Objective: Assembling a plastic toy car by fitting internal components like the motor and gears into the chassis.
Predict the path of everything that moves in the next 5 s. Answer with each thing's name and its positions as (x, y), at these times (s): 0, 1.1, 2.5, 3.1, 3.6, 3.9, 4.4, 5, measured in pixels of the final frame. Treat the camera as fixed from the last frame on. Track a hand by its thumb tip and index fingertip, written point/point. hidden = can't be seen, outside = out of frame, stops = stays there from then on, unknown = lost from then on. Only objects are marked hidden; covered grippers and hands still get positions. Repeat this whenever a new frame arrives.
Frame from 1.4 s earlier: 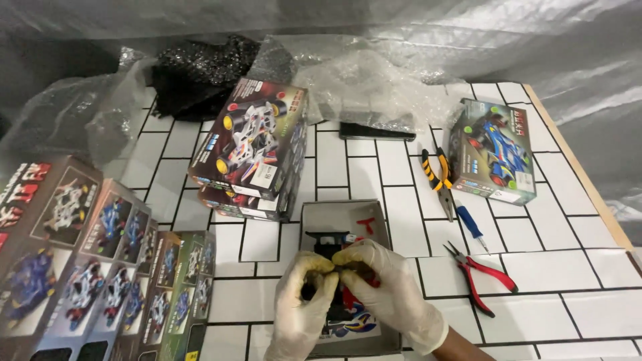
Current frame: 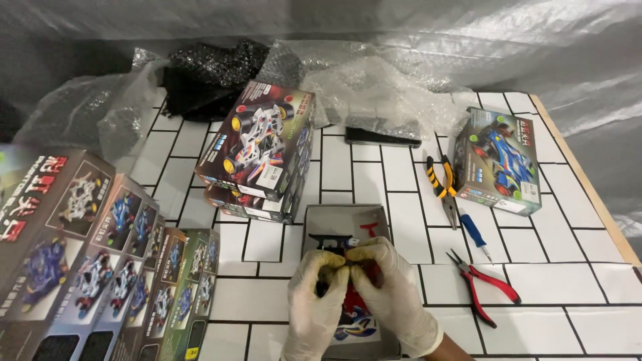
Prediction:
small black toy tire: (321, 288) hidden hidden (306, 296) (321, 301) (325, 298) (333, 230) (333, 230)
left hand: (344, 269)/(342, 268) (291, 278)/(304, 222) (326, 283)/(317, 271) (333, 276)/(328, 274) (346, 280)/(341, 277) (350, 278)/(346, 267) (320, 278)/(310, 260) (338, 294)/(326, 283)
right hand: (352, 266)/(352, 256) (338, 281)/(317, 271) (341, 298)/(337, 265) (345, 272)/(343, 259) (361, 277)/(356, 263) (373, 273)/(360, 258) (376, 257)/(361, 243) (360, 275)/(352, 264)

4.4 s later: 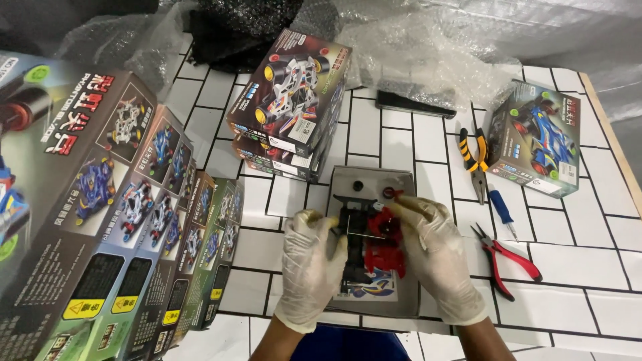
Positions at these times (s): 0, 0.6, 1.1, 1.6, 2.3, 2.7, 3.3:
left hand: (346, 238)/(337, 219) (362, 256)/(350, 244) (358, 242)/(336, 200) (330, 229)/(327, 216) (328, 229)/(332, 219) (330, 235)/(339, 226) (346, 230)/(336, 206)
right hand: (407, 222)/(392, 206) (386, 239)/(379, 228) (407, 230)/(423, 199) (417, 235)/(415, 210) (431, 236)/(429, 212) (424, 237)/(424, 215) (428, 239)/(426, 217)

